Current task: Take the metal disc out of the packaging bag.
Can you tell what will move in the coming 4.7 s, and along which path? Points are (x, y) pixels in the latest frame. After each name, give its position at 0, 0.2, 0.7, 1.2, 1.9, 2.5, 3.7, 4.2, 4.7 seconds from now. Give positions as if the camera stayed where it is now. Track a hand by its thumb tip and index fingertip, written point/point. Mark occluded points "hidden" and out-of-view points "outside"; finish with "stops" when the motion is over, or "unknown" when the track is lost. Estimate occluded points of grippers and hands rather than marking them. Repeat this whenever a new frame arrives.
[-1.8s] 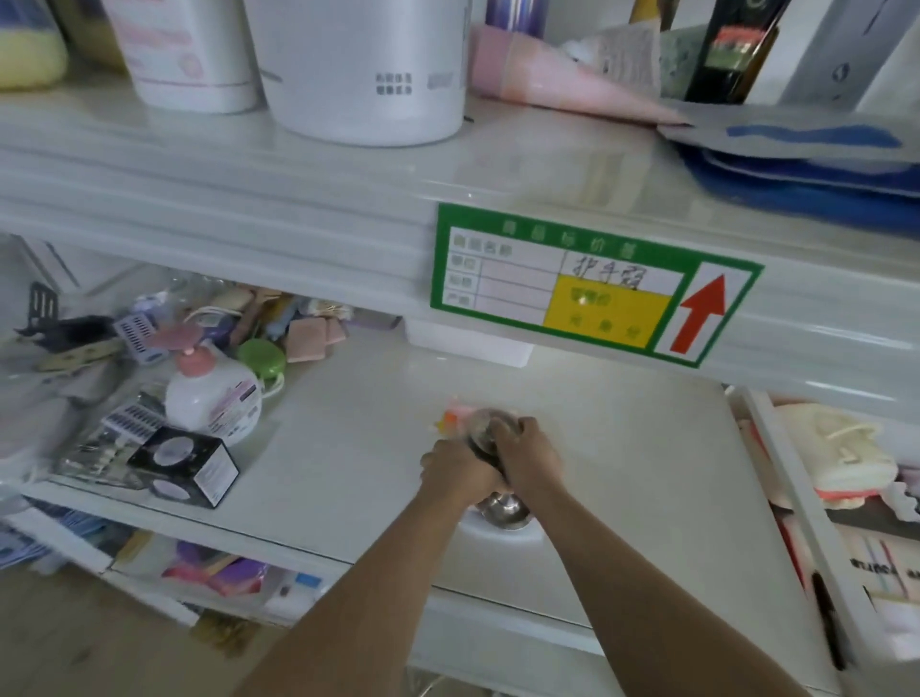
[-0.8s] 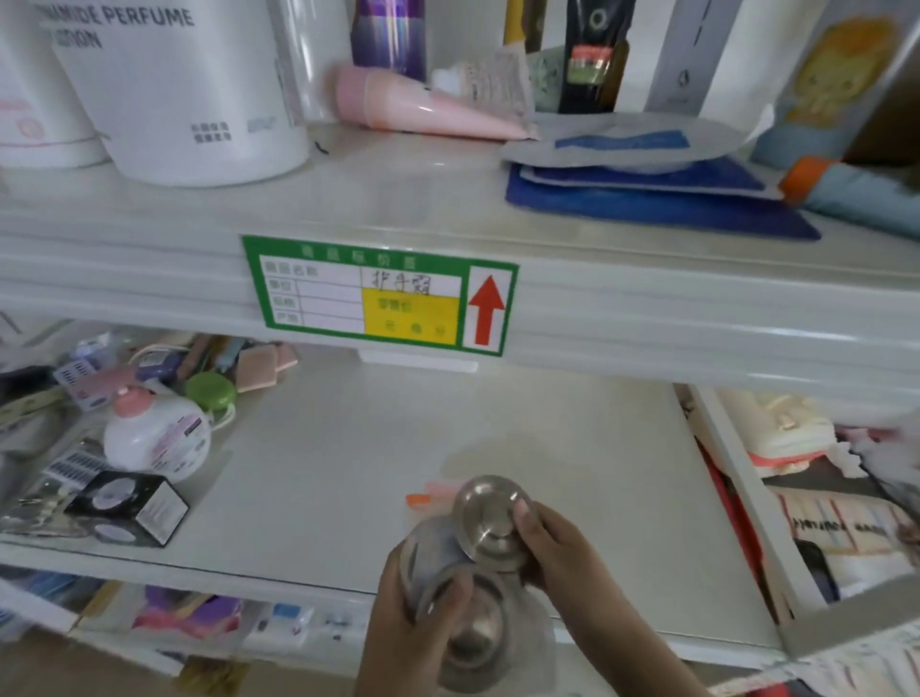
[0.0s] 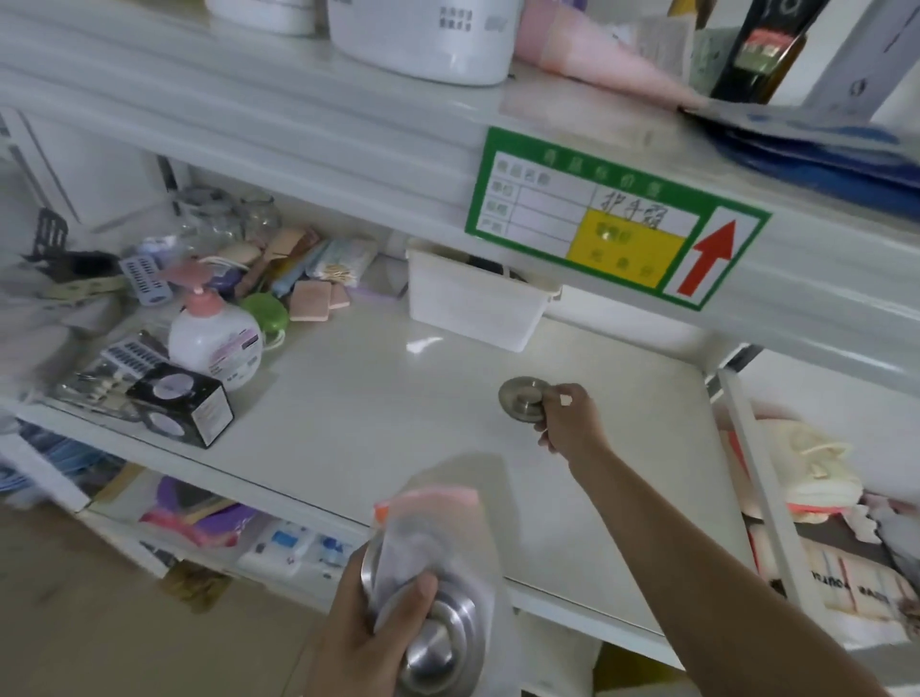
small metal disc strainer: (525, 398) (504, 391) stops
medium metal disc strainer: (433, 642) (435, 622) (443, 545) (489, 503) (503, 451) (483, 434) stops
large metal disc strainer: (402, 569) (405, 546) (419, 479) (478, 453) (376, 503) (376, 488) (487, 421) (496, 502) (464, 508)
translucent bag with pink trim: (444, 553) (444, 539) (445, 483) (494, 435) (391, 495) (386, 490) (435, 451) (356, 452) (368, 473)
left hand: (438, 581)/(411, 539) (437, 574)/(404, 494) (443, 497)/(422, 443) (437, 440)/(505, 465) (368, 493)/(371, 461) (365, 481)/(387, 461) (469, 514)/(432, 440) (365, 503)/(348, 428) (383, 534)/(346, 444)
right hand: (551, 392)/(550, 393) (531, 392)/(531, 389) (531, 363)/(524, 369) (512, 487)/(515, 494) (523, 436)/(526, 471) (492, 405)/(486, 408) (510, 420)/(497, 426) (524, 489)/(515, 508) (493, 496)/(490, 508)

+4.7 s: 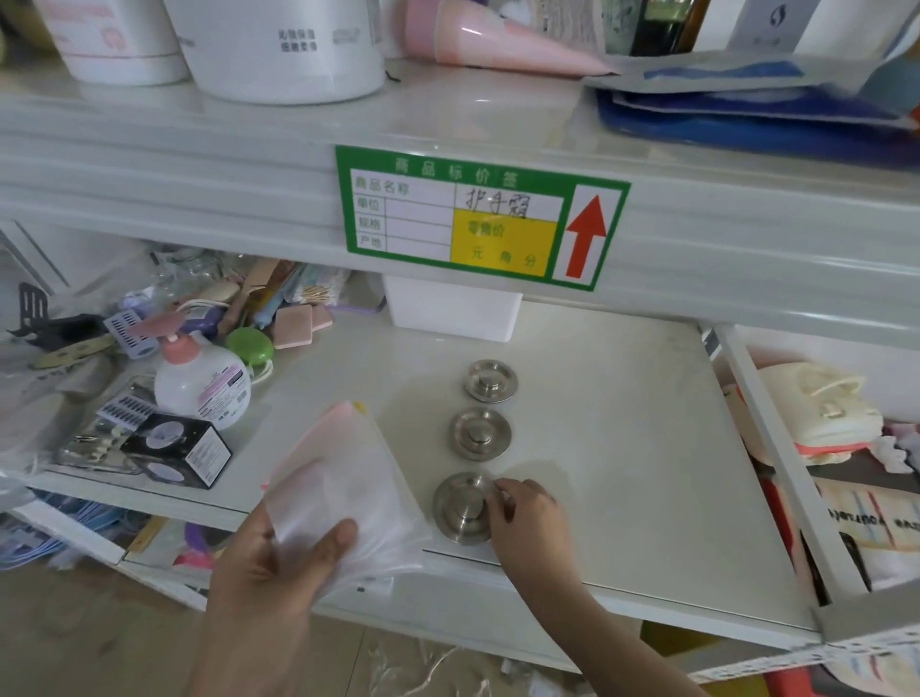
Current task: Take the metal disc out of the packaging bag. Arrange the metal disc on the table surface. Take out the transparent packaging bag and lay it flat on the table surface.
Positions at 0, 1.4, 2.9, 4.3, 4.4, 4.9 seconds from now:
translucent bag with pink trim: (345, 493) (517, 520) (589, 397) (587, 407) stops
translucent bag with orange trim: hidden (443, 499) (439, 546) (536, 639) (648, 591) (693, 386)
wide translucent bag with yellow trim: hidden hidden hidden (545, 506) (516, 538) (477, 584)
narrow translucent bag with yellow trim: hidden hidden hidden (546, 517) (522, 538) (483, 585)
left hand: (360, 553)/(325, 467) (529, 572)/(527, 504) (451, 542)/(374, 463) (561, 618)/(519, 541) (529, 597)/(523, 539) (495, 600)/(481, 566)
right hand: (494, 491)/(493, 503) (564, 479)/(564, 493) (559, 423)/(565, 397) (604, 596)/(598, 602) (706, 494)/(660, 506) (691, 360)/(682, 363)

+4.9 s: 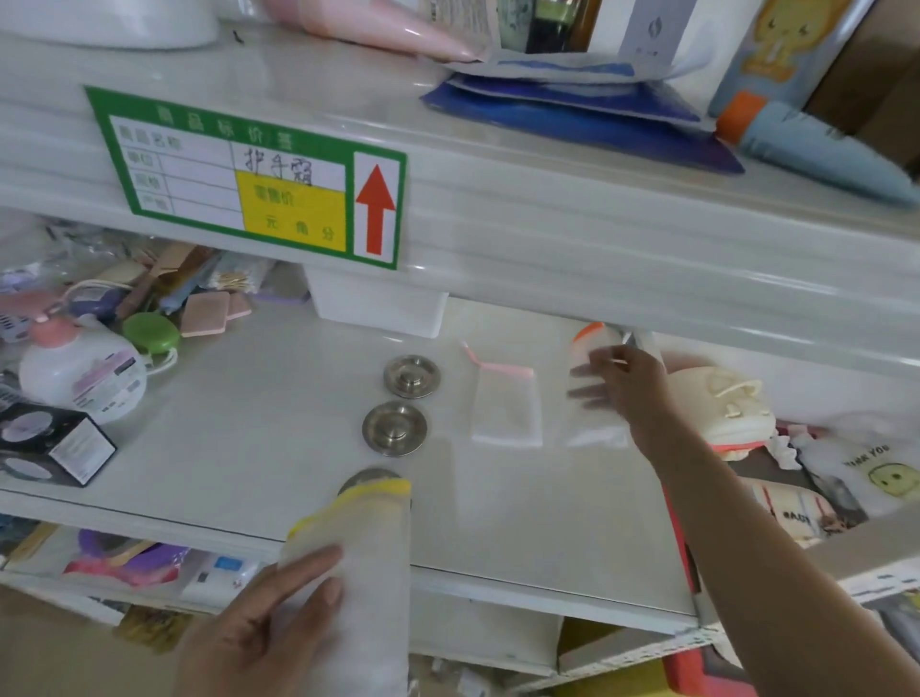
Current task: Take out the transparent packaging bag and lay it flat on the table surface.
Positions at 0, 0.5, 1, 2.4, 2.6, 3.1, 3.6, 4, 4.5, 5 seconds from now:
translucent bag with orange trim: (601, 385) (583, 419) stops
wide translucent bag with yellow trim: (352, 582) (342, 586) (420, 578) (594, 536) stops
narrow translucent bag with yellow trim: (352, 582) (341, 586) (409, 584) (505, 564) (509, 533) (498, 515) stops
left hand: (360, 597)/(350, 562) (333, 615)/(343, 591) (413, 600)/(399, 561) (479, 537)/(510, 474) (487, 521)/(501, 469) (485, 518)/(488, 468) (537, 533)/(533, 480) (532, 450)/(524, 416) (539, 504)/(520, 451) (464, 424)/(448, 385)
right hand: (598, 359)/(589, 362) (612, 404)/(624, 392) (428, 543)/(430, 600) (635, 514)/(647, 494) (636, 517)/(656, 493) (608, 511)/(623, 478) (565, 525)/(563, 485) (577, 455)/(579, 426) (590, 514)/(599, 471) (584, 533)/(589, 488)

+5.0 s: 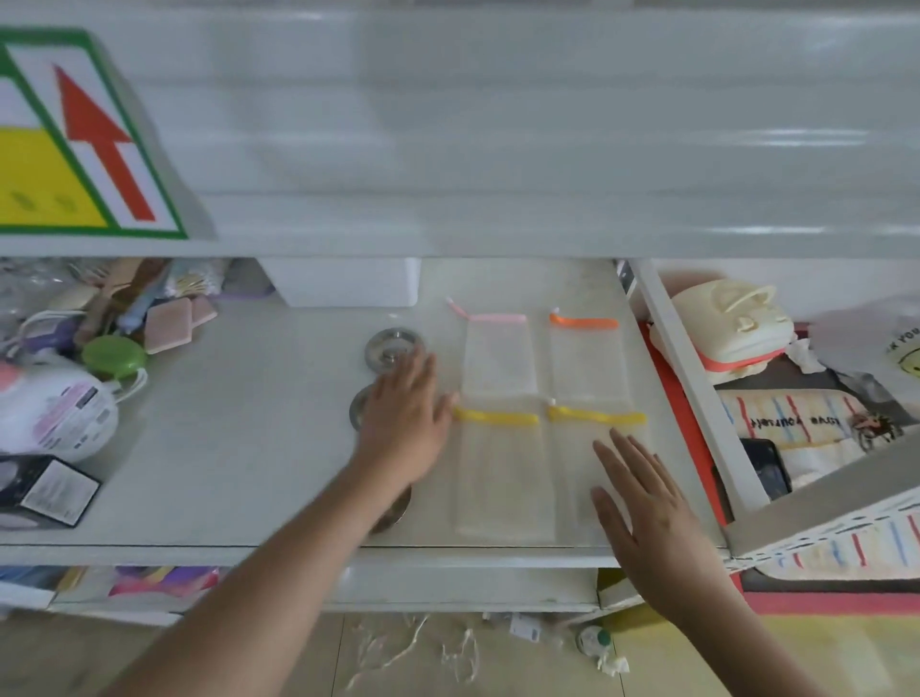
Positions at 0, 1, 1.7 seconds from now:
left hand: (452, 392)/(430, 354) (387, 425)/(373, 386) (403, 502)/(395, 465)
right hand: (595, 486)/(596, 437) (550, 536)/(542, 487) (560, 555)/(548, 514)

